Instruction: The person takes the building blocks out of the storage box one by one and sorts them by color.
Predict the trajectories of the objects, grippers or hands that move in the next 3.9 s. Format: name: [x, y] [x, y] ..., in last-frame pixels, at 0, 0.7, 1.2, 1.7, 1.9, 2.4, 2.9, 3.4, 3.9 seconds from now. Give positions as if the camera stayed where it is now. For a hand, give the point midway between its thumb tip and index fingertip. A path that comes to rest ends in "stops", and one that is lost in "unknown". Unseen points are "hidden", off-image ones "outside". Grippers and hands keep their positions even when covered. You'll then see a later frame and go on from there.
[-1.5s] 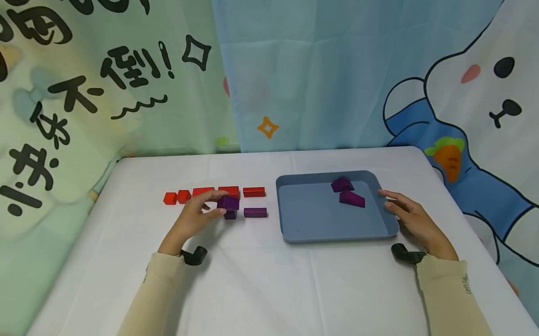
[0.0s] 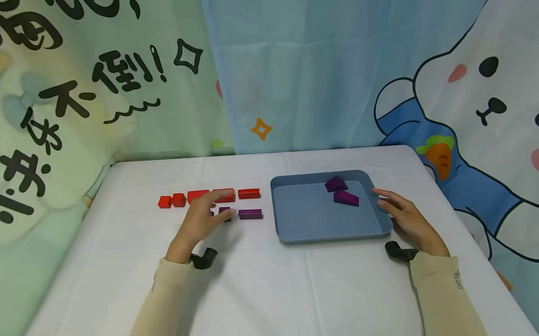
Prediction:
long purple wedge block: [346, 198] [346, 198] [346, 198] [348, 200] [354, 200] [332, 206] [264, 210] [197, 212] [179, 219]
left hand: [255, 199] [351, 194] [355, 193] [360, 198] [364, 197] [339, 203] [274, 208] [211, 209] [196, 214]

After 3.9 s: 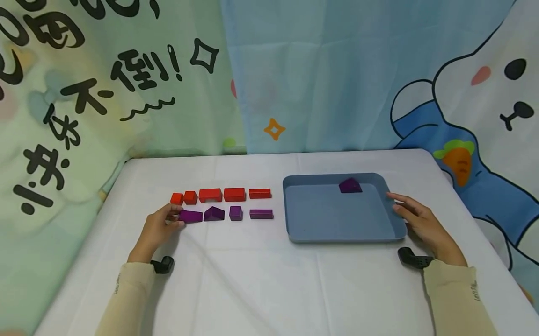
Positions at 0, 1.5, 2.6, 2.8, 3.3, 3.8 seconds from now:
left hand: [207, 213] [344, 170] [364, 190] [365, 191] [370, 188] unknown

